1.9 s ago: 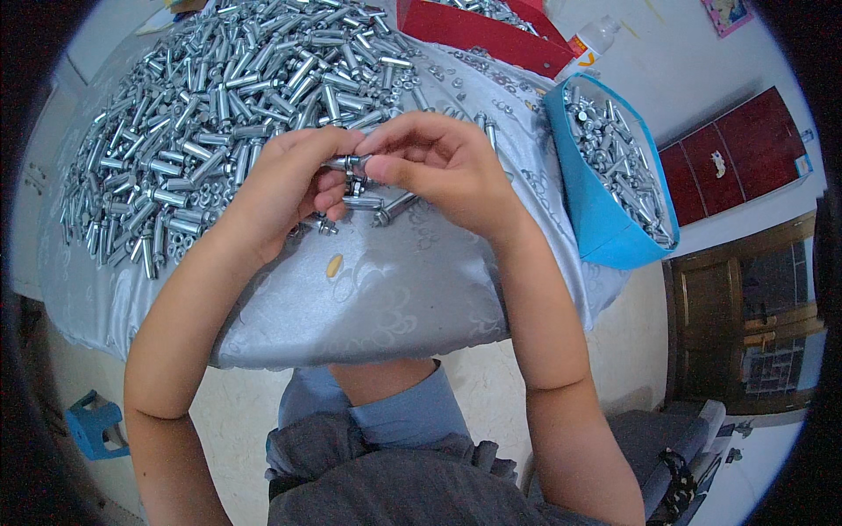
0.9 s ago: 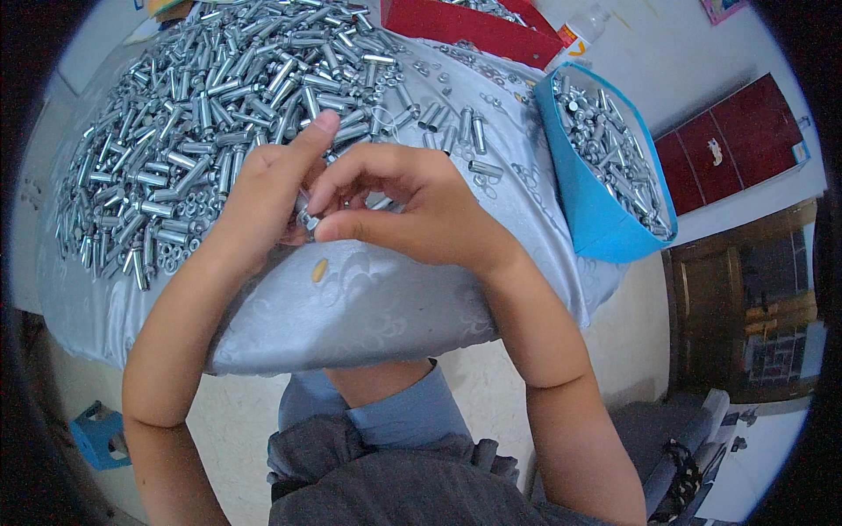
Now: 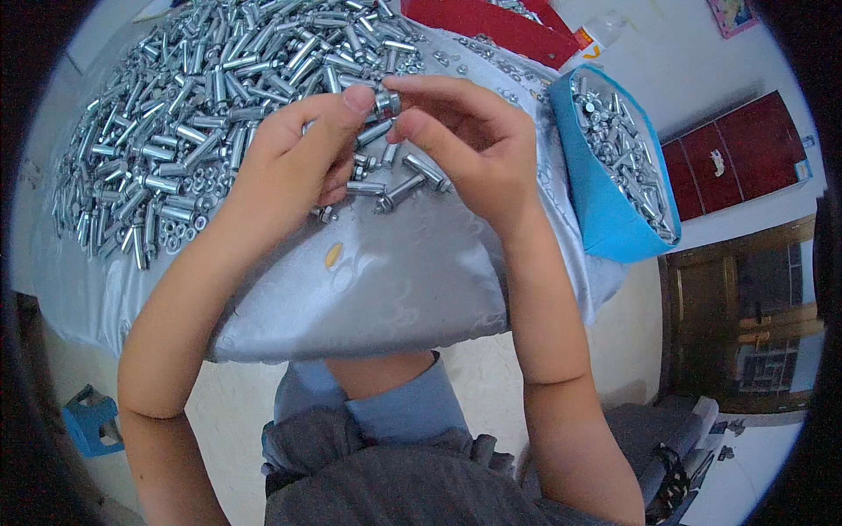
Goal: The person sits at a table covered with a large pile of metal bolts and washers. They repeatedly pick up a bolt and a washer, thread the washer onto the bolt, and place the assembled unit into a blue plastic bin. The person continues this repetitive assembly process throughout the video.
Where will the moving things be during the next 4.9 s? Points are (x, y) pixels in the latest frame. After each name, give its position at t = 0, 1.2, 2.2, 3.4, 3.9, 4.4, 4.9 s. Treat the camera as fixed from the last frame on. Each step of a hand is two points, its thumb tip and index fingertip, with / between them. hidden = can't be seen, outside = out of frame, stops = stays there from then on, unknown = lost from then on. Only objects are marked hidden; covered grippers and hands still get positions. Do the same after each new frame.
silver expansion bolt: (368, 108) (377, 123) (375, 135) (384, 164) (387, 296) hidden hidden
left hand: (363, 92)/(351, 156) (371, 100)/(338, 167) (379, 112)/(355, 178) (400, 186)/(372, 159) (417, 315)/(401, 306) (212, 24)/(350, 60) (296, 113)/(298, 76)
right hand: (402, 127)/(395, 91) (401, 150)/(405, 127) (386, 152)/(402, 134) (393, 127)/(399, 183) (500, 58)/(487, 107) (541, 61)/(536, 95) (481, 103)/(475, 105)

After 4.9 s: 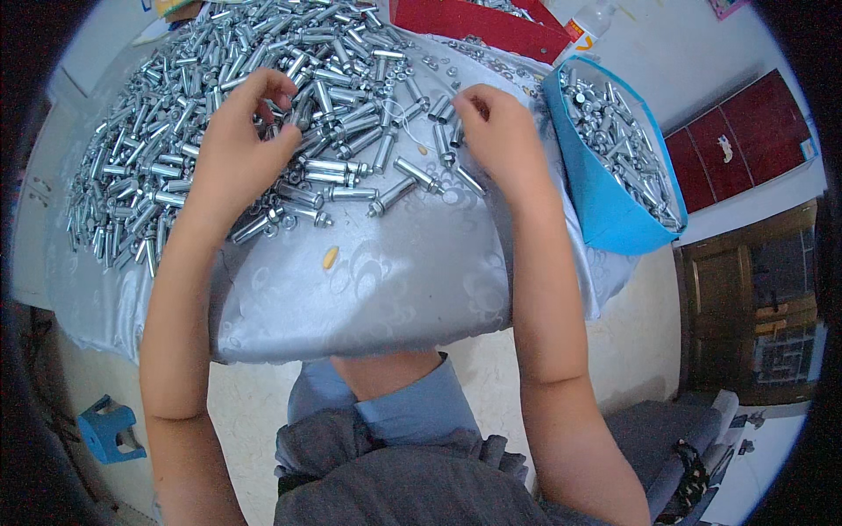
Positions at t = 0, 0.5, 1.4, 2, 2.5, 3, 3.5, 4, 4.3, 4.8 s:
silver expansion bolt: hidden (457, 127) (401, 106) (362, 134) (309, 121) (295, 109) (282, 98) (266, 90) hidden hidden
short white string: (403, 124) (403, 124) hidden hidden (399, 129) (451, 95) (502, 188) hidden hidden hidden
left hand: (289, 127)/(288, 93) (299, 128)/(289, 110) (337, 123)/(342, 115) (353, 131)/(356, 163) (305, 83)/(309, 130) (295, 76)/(307, 119) (292, 71)/(307, 113) (283, 63)/(301, 100) (279, 65)/(300, 105) (284, 73)/(288, 118)
right hand: (469, 103)/(464, 106) (469, 137)/(466, 121) (400, 119)/(401, 95) (353, 155)/(360, 133) (417, 138)/(428, 128) (457, 102)/(454, 106) (515, 155)/(512, 169) outside (491, 23)/(495, 12) (528, 72)/(529, 62)

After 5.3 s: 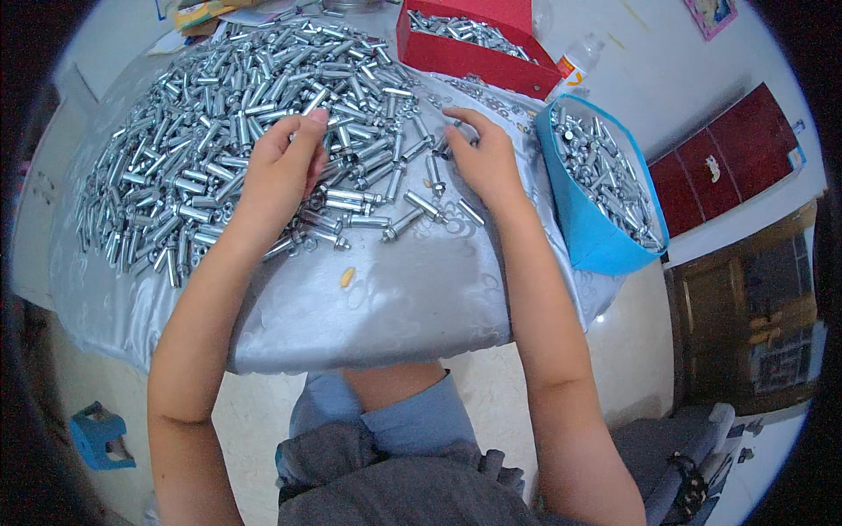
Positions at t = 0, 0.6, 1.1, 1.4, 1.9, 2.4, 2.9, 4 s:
left hand: (323, 114)/(323, 148) (324, 109)/(330, 146) (337, 116)/(342, 151) (339, 117)/(342, 153) (343, 120)/(342, 161) (342, 118)/(340, 156) (343, 121)/(342, 157) (351, 128)/(350, 164)
right hand: (453, 132)/(451, 114) (408, 107)/(408, 91) (410, 105)/(402, 91) (410, 100)/(402, 86) (410, 94)/(406, 83) (425, 112)/(425, 97) (451, 134)/(446, 125) (447, 141)/(452, 133)

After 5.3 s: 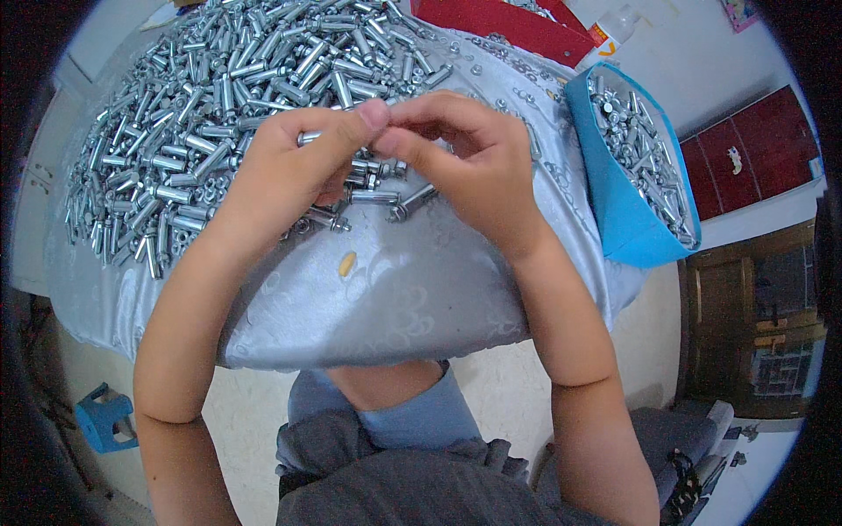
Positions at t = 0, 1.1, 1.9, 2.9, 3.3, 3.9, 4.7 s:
silver expansion bolt: (329, 137) (353, 154) (338, 139) (369, 136) (317, 98) (338, 121) (325, 134)
small metal lock washer: hidden (477, 110) (391, 137) hidden hidden hidden hidden
silver hex nut: hidden hidden hidden hidden hidden (479, 96) (450, 96)
left hand: (375, 112)/(363, 168) (374, 129)/(359, 169) (377, 123)/(374, 154) (365, 115)/(372, 147) (319, 75)/(336, 108) (347, 97)/(356, 126) (365, 114)/(366, 147)
right hand: (390, 145)/(389, 127) (485, 116)/(477, 105) (403, 142)/(401, 142) (406, 140)/(415, 121) (481, 109)/(489, 93) (489, 101)/(490, 95) (453, 105)/(456, 95)

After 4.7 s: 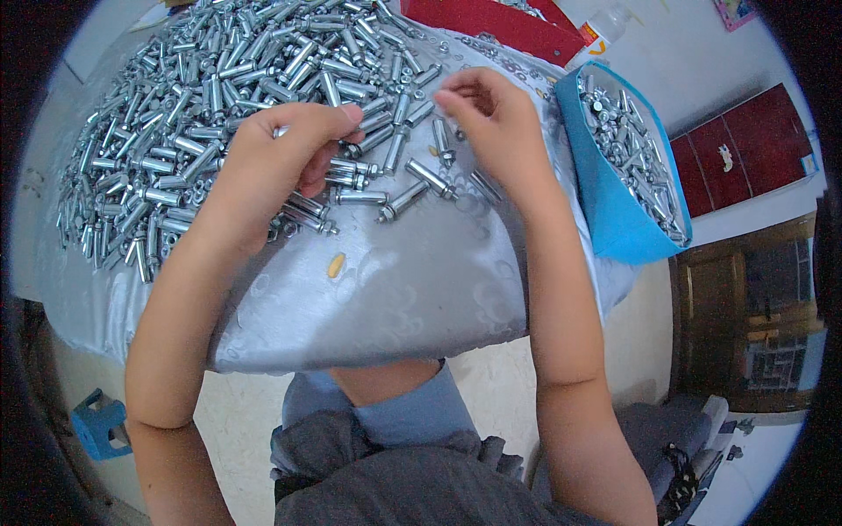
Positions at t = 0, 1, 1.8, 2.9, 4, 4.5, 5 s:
silver expansion bolt: (313, 134) (353, 169) (345, 181) (354, 143) (361, 162) (366, 170) (387, 166)
silver hex nut: (439, 95) (377, 166) (385, 196) (378, 140) (386, 159) (388, 170) hidden
left hand: (354, 114)/(355, 147) (376, 135)/(369, 185) (388, 153)/(353, 228) (352, 103)/(331, 179) (372, 125)/(341, 197) (376, 128)/(346, 207) (380, 164)/(372, 194)
right hand: (443, 104)/(446, 94) (387, 170)/(382, 145) (395, 199)/(388, 166) (389, 168)/(390, 130) (383, 186)/(399, 155) (375, 188)/(400, 179) (391, 138)/(421, 216)

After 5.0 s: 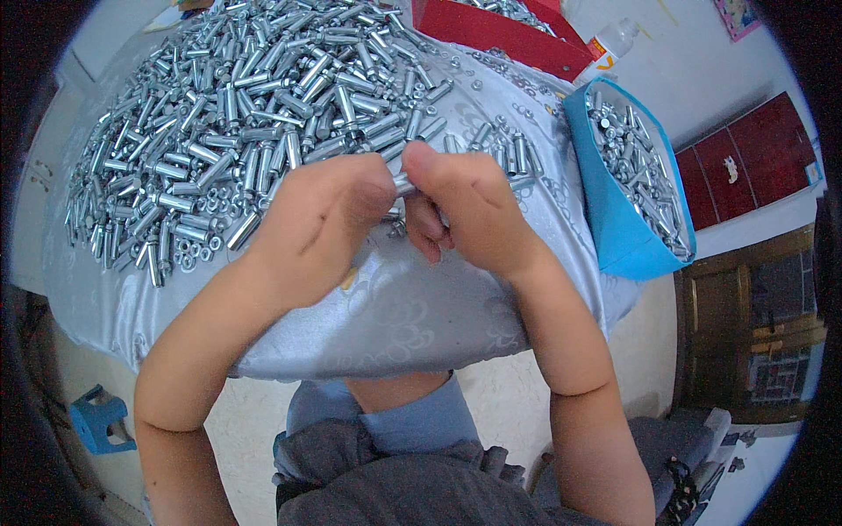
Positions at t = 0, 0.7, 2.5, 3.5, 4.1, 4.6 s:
silver expansion bolt: (401, 184) (398, 165) hidden hidden hidden hidden
bare silver bolt: hidden hidden (504, 142) (450, 138) (397, 177) (413, 141)
silver metal sleeve: hidden hidden hidden (284, 101) (332, 86) (375, 106)
left hand: (396, 183)/(385, 210) (384, 182)/(392, 149) (275, 90)/(273, 88) (265, 105)/(274, 93) (289, 68)/(309, 60) (358, 119)/(364, 87)
right hand: (405, 158)/(432, 232) (422, 118)/(473, 203) (504, 155)/(511, 143) (450, 142)/(452, 127) (405, 175)/(395, 155) (414, 158)/(415, 121)

